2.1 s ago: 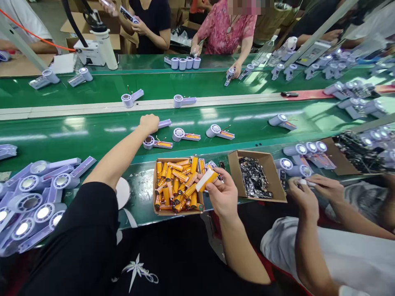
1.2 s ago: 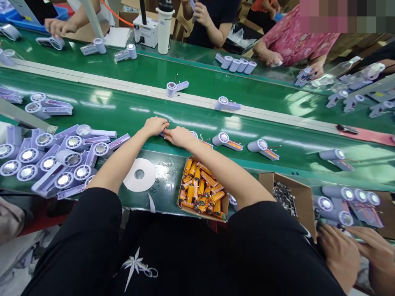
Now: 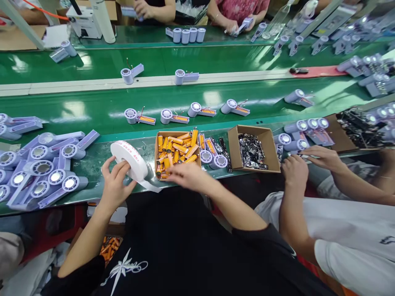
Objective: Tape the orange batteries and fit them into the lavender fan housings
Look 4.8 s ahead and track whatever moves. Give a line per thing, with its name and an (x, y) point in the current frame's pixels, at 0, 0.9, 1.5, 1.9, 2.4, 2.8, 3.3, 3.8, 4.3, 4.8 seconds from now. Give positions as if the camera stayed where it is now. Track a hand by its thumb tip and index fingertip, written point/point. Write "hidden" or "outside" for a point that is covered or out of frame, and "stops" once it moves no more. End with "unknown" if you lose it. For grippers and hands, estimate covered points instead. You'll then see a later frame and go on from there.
white tape roll: (129, 160) (134, 163) (131, 170) stops
lavender fan housing: (79, 146) (79, 146) (85, 146) (129, 117) (135, 121) (139, 121) (142, 122) (143, 122) (145, 119) (149, 117)
orange battery: hidden (159, 154) (184, 149) (143, 115) (133, 110) (138, 110) (140, 114) (142, 114) (146, 119) (151, 116)
left hand: (133, 175)/(134, 164) (142, 178)/(141, 165) (87, 149)/(92, 149) (125, 122)/(130, 122) (132, 126)/(136, 123) (133, 123)/(137, 125) (138, 126)/(141, 124) (143, 118)/(145, 119) (149, 113)/(150, 113) (148, 110)/(150, 111)
right hand: (167, 178)/(164, 175) (157, 158)/(157, 143) (196, 160)/(207, 147) (175, 144)/(179, 130) (136, 116)/(134, 109) (143, 115)/(140, 109) (145, 118)/(144, 112) (149, 119)/(146, 112) (150, 124)/(149, 123) (151, 117)/(149, 117)

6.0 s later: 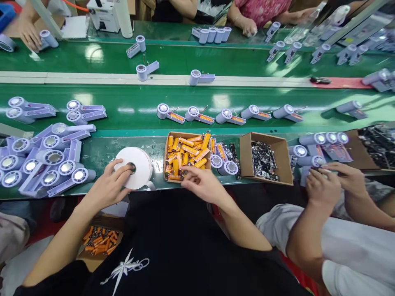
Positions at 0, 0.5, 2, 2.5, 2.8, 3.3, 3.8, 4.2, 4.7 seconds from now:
white tape roll: (133, 167) (129, 150) (142, 159) (136, 163) stops
lavender fan housing: (83, 116) (83, 116) (83, 116) (83, 116) (105, 114) (152, 109) (156, 108) (161, 107) (173, 109)
orange battery: hidden hidden (155, 148) (203, 136) (218, 147) (200, 97) (160, 108) (166, 110) (179, 115)
left hand: (133, 183)/(137, 174) (133, 166)/(134, 156) (140, 174)/(149, 162) (128, 157)/(131, 152) (114, 124)/(118, 118) (150, 121)/(150, 118) (158, 108)/(157, 109) (160, 106)/(159, 107) (131, 170)/(136, 159)
right hand: (174, 182)/(172, 172) (186, 155)/(188, 154) (172, 146)/(177, 137) (209, 135)/(221, 122) (217, 152)/(231, 142) (196, 120)/(204, 106) (159, 118)/(160, 110) (158, 118)/(160, 116) unknown

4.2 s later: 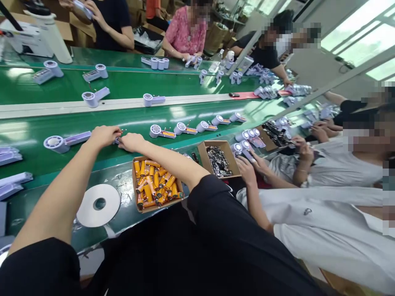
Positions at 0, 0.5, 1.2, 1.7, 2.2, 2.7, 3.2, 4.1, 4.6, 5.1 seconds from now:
white tape roll: (99, 204) (97, 206) (104, 193) (112, 193) (125, 197) (125, 202) (94, 199) stops
lavender fan housing: (118, 140) (145, 133) stops
lavender fan housing: (66, 142) (66, 142) (66, 142) (66, 142) (66, 142) (66, 142) (66, 142) (117, 142) (121, 141) (119, 135)
orange battery: (123, 144) (135, 152) stops
orange battery: hidden hidden hidden (163, 172) (152, 187) (169, 189) (177, 160) (141, 144) (139, 142) (144, 139)
left hand: (119, 134)/(118, 134) (95, 217)/(99, 200) (101, 213)/(108, 197) (105, 215)/(118, 196) (116, 215)/(133, 199) (123, 222)/(137, 201) (103, 172)/(101, 165) (114, 145)/(125, 147) (120, 146)/(126, 147) (123, 136)/(122, 138)

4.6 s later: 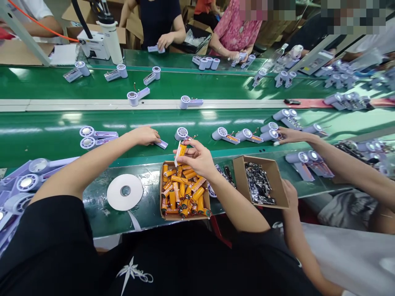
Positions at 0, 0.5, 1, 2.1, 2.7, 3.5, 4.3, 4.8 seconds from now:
white tape roll: (125, 191) (125, 191) (125, 191) (125, 191) (133, 191) (143, 192) (121, 200) (121, 200)
lavender fan housing: (156, 141) (156, 136) (159, 140) (182, 141) stops
lavender fan housing: (96, 143) (96, 143) (96, 143) (96, 143) (96, 143) (96, 143) (141, 143) (142, 143)
orange battery: (181, 153) (184, 148) (165, 136) (194, 155) stops
orange battery: hidden hidden hidden hidden (186, 201) (182, 201) (195, 154) (153, 139)
left hand: (152, 143)/(157, 145) (156, 135)/(155, 136) (162, 130)/(164, 131) (143, 169)/(143, 162) (132, 209)/(137, 195) (145, 206)/(154, 196) (139, 145)/(142, 143) (139, 146)/(143, 146)
right hand: (176, 160)/(180, 146) (177, 152)/(182, 140) (165, 142)/(165, 134) (170, 172)/(168, 169) (185, 191)/(182, 168) (170, 204)/(165, 179) (193, 154)/(199, 136) (151, 142)/(151, 131)

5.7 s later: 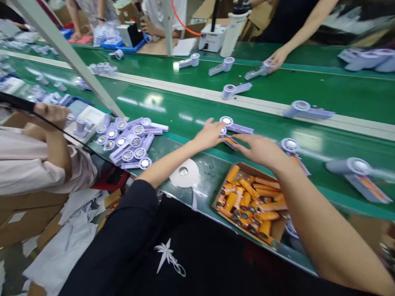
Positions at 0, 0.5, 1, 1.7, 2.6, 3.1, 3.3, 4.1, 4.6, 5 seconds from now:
white tape roll: (184, 172) (188, 171) (199, 165) (200, 166) (207, 168) (185, 162) (191, 163) stops
lavender fan housing: (227, 139) (288, 148) stops
lavender fan housing: (234, 125) (234, 125) (234, 125) (234, 125) (234, 125) (234, 125) (234, 125) (236, 125) (240, 126) (268, 136)
orange battery: (231, 142) (319, 162) stops
orange battery: hidden hidden hidden hidden (253, 189) (394, 191) (379, 178) (241, 124) (255, 131) (277, 144)
left hand: (224, 138)/(224, 134) (180, 183)/(185, 175) (193, 181)/(198, 170) (196, 181)/(202, 170) (194, 176)/(215, 174) (187, 174)/(190, 165) (249, 133)/(245, 133) (226, 124)/(226, 125) (241, 121)/(241, 122) (184, 174)/(188, 167)
right hand: (235, 147)/(230, 143) (186, 219)/(191, 224) (216, 182)/(209, 172) (233, 164)/(232, 168) (238, 189)/(233, 175) outside (374, 178)/(386, 166) (236, 125)/(237, 119) (232, 134)/(233, 129) (268, 220)/(260, 215)

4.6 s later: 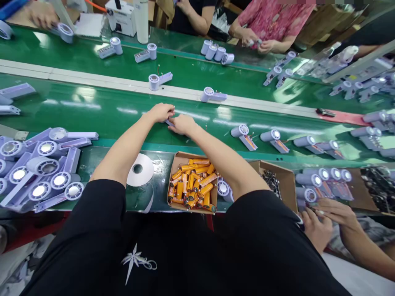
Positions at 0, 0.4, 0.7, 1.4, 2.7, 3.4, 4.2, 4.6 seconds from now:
white tape roll: (138, 169) (136, 168) (128, 181) (148, 177) (143, 183) stops
lavender fan housing: (169, 121) (182, 132) stops
lavender fan housing: (64, 196) (64, 196) (64, 196) (64, 196) (72, 199) (156, 140) (162, 134) (163, 134)
orange battery: (179, 125) (190, 137) stops
orange battery: hidden hidden hidden hidden (225, 194) (231, 181) (171, 125) (172, 132)
left hand: (172, 114)/(173, 115) (135, 182)/(137, 173) (128, 199)/(132, 188) (145, 193)/(149, 184) (95, 199)/(78, 191) (146, 152)/(156, 141) (156, 136)/(157, 135) (164, 129)/(165, 128)
right hand: (169, 128)/(169, 122) (203, 198)/(198, 197) (162, 206)/(162, 197) (187, 167)/(185, 161) (222, 200)/(225, 182) (224, 185)/(232, 168) (165, 131)/(167, 123) (169, 137)/(169, 131)

